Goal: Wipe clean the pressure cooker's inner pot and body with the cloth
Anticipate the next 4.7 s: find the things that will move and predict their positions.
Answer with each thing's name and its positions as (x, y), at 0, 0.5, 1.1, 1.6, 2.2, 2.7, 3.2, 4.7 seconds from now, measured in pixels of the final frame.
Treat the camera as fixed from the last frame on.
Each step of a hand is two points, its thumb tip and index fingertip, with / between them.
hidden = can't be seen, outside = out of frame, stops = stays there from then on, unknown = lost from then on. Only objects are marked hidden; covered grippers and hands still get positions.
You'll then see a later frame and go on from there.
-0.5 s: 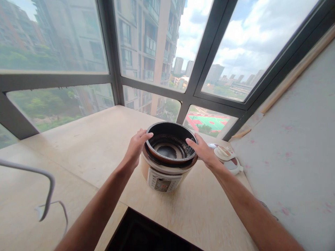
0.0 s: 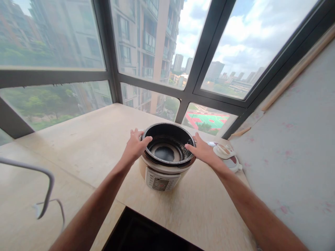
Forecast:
black-lined metal inner pot: (168, 146) (167, 145) (166, 146) (166, 145) (166, 146) (166, 148) (164, 151) (157, 155)
left hand: (149, 137)/(148, 133) (146, 134)/(144, 131) (145, 134)/(147, 129) (144, 126)/(148, 128) (148, 130)/(148, 127) (155, 128)/(156, 129) (153, 123)/(153, 128) (149, 124)/(150, 129)
right hand: (186, 144)/(195, 132) (190, 141)/(192, 133) (191, 142)/(188, 135) (189, 140)/(189, 143) (191, 143)/(189, 142) (187, 135)/(184, 132) (188, 136)/(187, 132) (198, 144)/(195, 148)

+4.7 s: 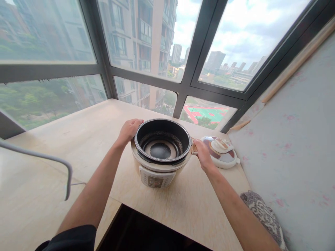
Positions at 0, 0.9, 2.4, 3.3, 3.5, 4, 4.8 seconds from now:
white and maroon pressure cooker lid: (220, 151) (220, 151) (225, 147) (190, 155) (177, 152) (169, 151) (167, 151)
left hand: (142, 120)/(143, 125) (146, 125)/(148, 128) (147, 126)/(149, 129) (128, 115)/(146, 128) (127, 115)/(144, 127) (131, 119)/(143, 127) (135, 123)/(143, 128)
right hand: (194, 140)/(191, 144) (211, 148)/(204, 151) (227, 134)/(231, 135) (190, 130)/(198, 129) (175, 130)/(184, 129) (165, 132)/(175, 130) (161, 132)/(171, 128)

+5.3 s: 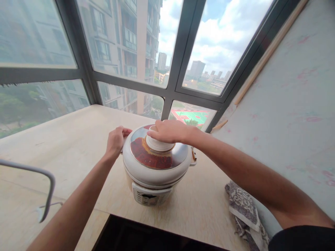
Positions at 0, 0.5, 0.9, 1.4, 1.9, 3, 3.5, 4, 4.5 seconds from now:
white and maroon pressure cooker lid: (158, 153) (157, 153) (156, 154) (157, 154) (158, 153) (158, 151) (156, 151) (166, 154) (219, 160)
gold and white pressure cooker body: (154, 185) (154, 185) (154, 185) (154, 185) (154, 185) (154, 185) (151, 186) (162, 189) (206, 190)
left hand: (123, 127)/(131, 133) (123, 127)/(131, 133) (124, 127)/(132, 133) (124, 127)/(132, 133) (124, 126)/(132, 133) (127, 129)/(131, 133) (128, 131)/(130, 131) (137, 139)/(136, 137) (188, 140)/(187, 143)

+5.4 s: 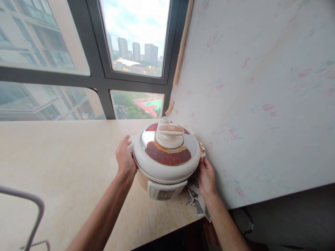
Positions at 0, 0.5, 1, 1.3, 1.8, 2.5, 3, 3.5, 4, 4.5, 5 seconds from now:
white and maroon pressure cooker lid: (167, 149) (173, 147) (174, 152) (174, 152) (174, 152) (174, 152) (174, 152) (174, 152) (174, 152) (174, 152) (175, 148)
gold and white pressure cooker body: (163, 181) (170, 181) (171, 181) stops
right hand: (200, 157)/(196, 154) (202, 152)/(197, 148) (156, 226)/(155, 230) (123, 194)/(123, 194) (124, 205)/(117, 209) (123, 207)/(115, 211) (124, 207)/(116, 211) (126, 209)/(118, 214) (161, 242)/(158, 243) (212, 174)/(209, 163) (205, 152)/(200, 148)

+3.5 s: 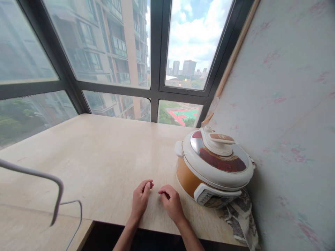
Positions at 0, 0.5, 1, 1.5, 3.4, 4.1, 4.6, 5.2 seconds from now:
white and maroon pressure cooker lid: (217, 155) (217, 155) (217, 155) (217, 153) (73, 139) stops
gold and white pressure cooker body: (208, 183) (208, 183) (208, 183) (211, 185) (79, 170) stops
left hand: (149, 182)/(152, 182) (150, 184)/(153, 184) (165, 177)/(166, 174) (182, 153)/(178, 158) unknown
right hand: (164, 194)/(158, 195) (195, 233)/(192, 234) (261, 190)/(257, 180) (251, 166)/(245, 162) (140, 188)/(140, 180) (223, 221)/(219, 216) (196, 198)/(193, 197) (194, 201)/(192, 199)

